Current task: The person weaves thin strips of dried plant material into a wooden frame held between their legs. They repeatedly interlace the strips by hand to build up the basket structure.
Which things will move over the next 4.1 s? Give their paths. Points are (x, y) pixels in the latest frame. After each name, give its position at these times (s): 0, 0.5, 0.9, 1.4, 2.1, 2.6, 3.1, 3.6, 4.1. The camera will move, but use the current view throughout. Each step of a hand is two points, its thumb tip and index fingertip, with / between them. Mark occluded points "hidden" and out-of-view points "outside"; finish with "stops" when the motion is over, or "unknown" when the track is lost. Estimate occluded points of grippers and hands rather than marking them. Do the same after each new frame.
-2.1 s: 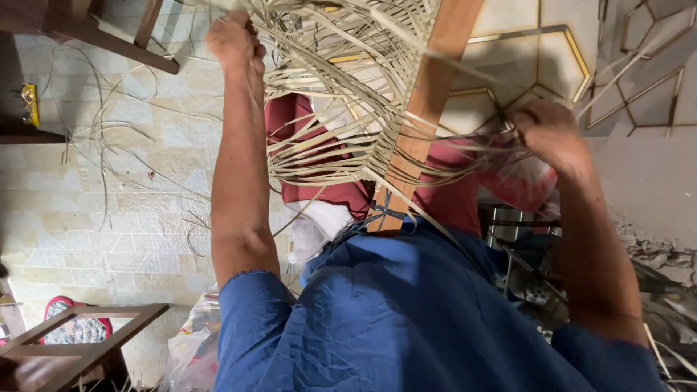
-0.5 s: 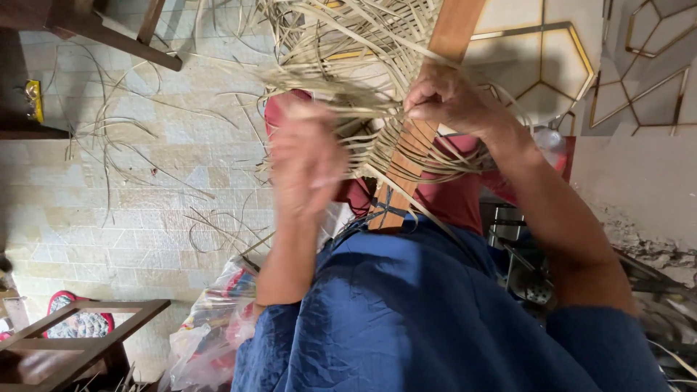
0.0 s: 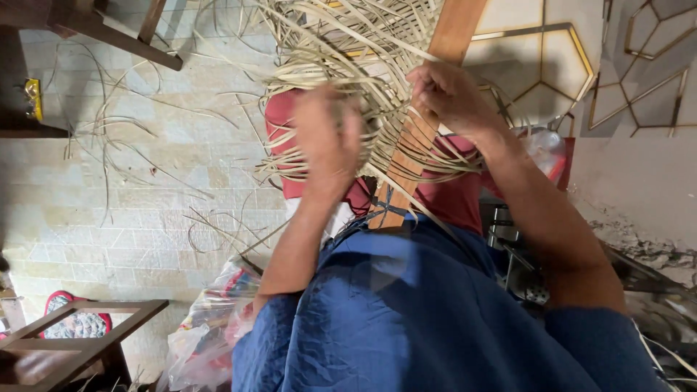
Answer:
left hand: (349, 100)/(369, 116) (388, 85)/(387, 99) (377, 106)/(384, 115) (272, 124)/(285, 122) (378, 130)/(380, 135) (370, 130)/(390, 125) (384, 124)/(386, 126) (383, 123)/(382, 128) (385, 126)/(381, 129)
right hand: (421, 90)/(419, 99) (428, 95)/(424, 98) (418, 90)/(419, 90) (417, 90)/(415, 88) (425, 89)/(413, 78) (379, 96)/(381, 100) (380, 158)/(387, 151) (391, 130)/(405, 130) (398, 114)/(394, 117)

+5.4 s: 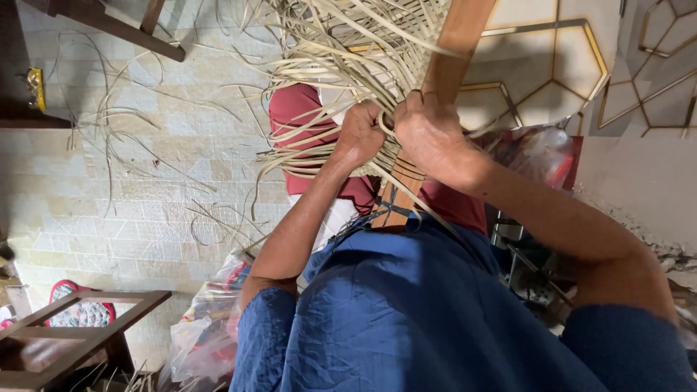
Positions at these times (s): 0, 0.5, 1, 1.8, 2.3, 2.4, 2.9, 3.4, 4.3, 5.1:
left hand: (396, 120)/(383, 131) (397, 118)/(389, 124) (396, 112)/(389, 129) (403, 107)/(381, 124) (404, 106)/(382, 122) (405, 106)/(388, 123) (402, 110)/(395, 120) (405, 101)/(402, 115) stops
right hand: (412, 123)/(411, 118) (410, 102)/(412, 107) (398, 100)/(409, 108) (419, 107)/(436, 119) (417, 121)/(423, 125) (416, 117)/(420, 118) (409, 81)/(418, 86) (411, 121)/(424, 119) (421, 114)/(422, 112) (426, 108)/(429, 112)

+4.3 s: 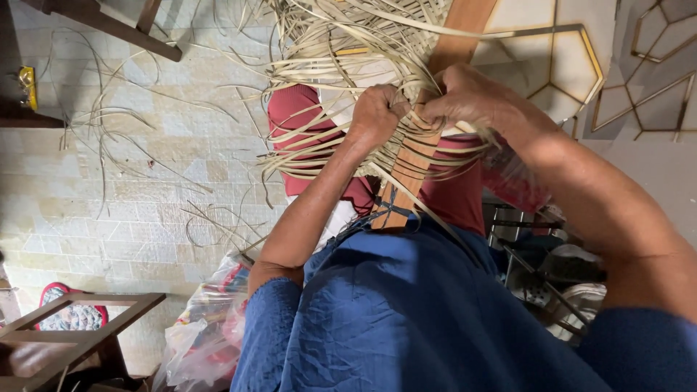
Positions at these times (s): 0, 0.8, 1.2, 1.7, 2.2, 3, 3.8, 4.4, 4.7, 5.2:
left hand: (407, 104)/(402, 113) (408, 105)/(400, 116) (401, 112)/(397, 115) (409, 100)/(401, 110) (411, 105)/(403, 112) (411, 100)/(400, 112) outside (409, 119)/(388, 134) (404, 122)/(385, 134) (398, 117)/(385, 114)
right hand: (420, 116)/(422, 114) (425, 111)/(429, 114) (418, 80)/(425, 78) (406, 79)/(426, 87) (407, 113)/(423, 119) (458, 149)/(450, 147) (522, 136)/(517, 157) (417, 88)/(407, 91) (431, 86)/(425, 106) (427, 81)/(432, 82)

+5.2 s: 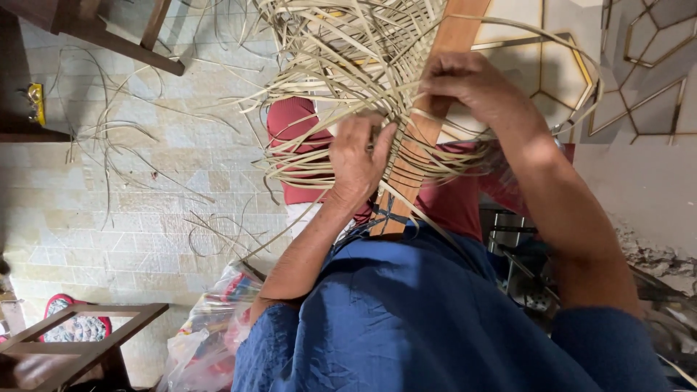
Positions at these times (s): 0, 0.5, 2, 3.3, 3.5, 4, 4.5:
left hand: (393, 124)/(381, 122) (262, 150)/(245, 144) (380, 135)/(378, 145) (374, 130)/(389, 130) (377, 127)/(385, 130) (390, 130)/(389, 135) (390, 127)/(391, 124)
right hand: (421, 89)/(426, 89) (420, 121)/(419, 119) (437, 90)/(424, 80) (376, 108)/(377, 113) (404, 108)/(424, 120) (400, 144)/(404, 133) (398, 139)/(409, 136)

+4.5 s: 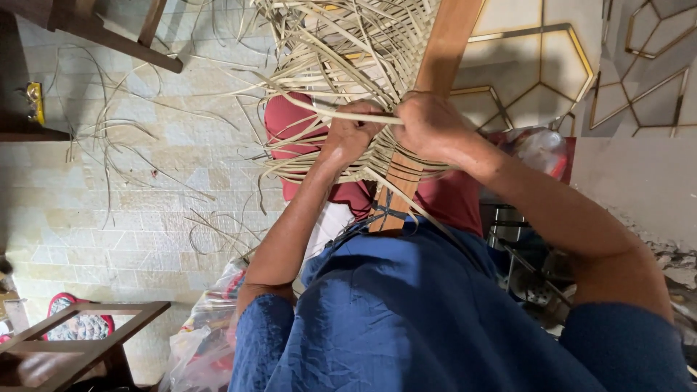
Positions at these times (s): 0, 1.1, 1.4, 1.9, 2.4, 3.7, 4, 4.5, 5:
left hand: (387, 122)/(388, 120) (381, 117)/(368, 132) (379, 119)/(375, 133) (393, 114)/(382, 130) (390, 115)/(386, 126) (393, 112)/(369, 127) (395, 101)/(368, 124) (397, 113)/(383, 128) (399, 111)/(380, 121)
right hand: (395, 134)/(406, 131) (386, 73)/(383, 67) (385, 101)/(390, 104) (395, 104)/(413, 104) (410, 123)/(421, 118) (385, 84)/(390, 83) (410, 122)/(414, 120) (419, 135)/(431, 128) (413, 104)/(422, 104)

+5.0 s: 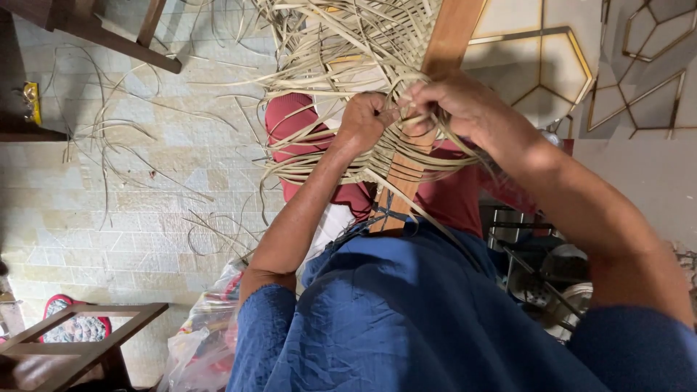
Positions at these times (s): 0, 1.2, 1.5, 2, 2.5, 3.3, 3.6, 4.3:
left hand: (399, 112)/(379, 122) (404, 104)/(397, 114) (406, 106)/(395, 113) (399, 109)/(385, 113) (400, 102)/(391, 112) (405, 103)/(396, 112) (406, 101)/(393, 106) (390, 71)/(396, 85)
right hand: (413, 105)/(422, 105) (422, 110)/(436, 109) (416, 106)/(419, 109) (413, 81)/(414, 79) (407, 82)/(425, 83) (485, 75)/(495, 83) (595, 99)/outside (432, 147)/(442, 156)

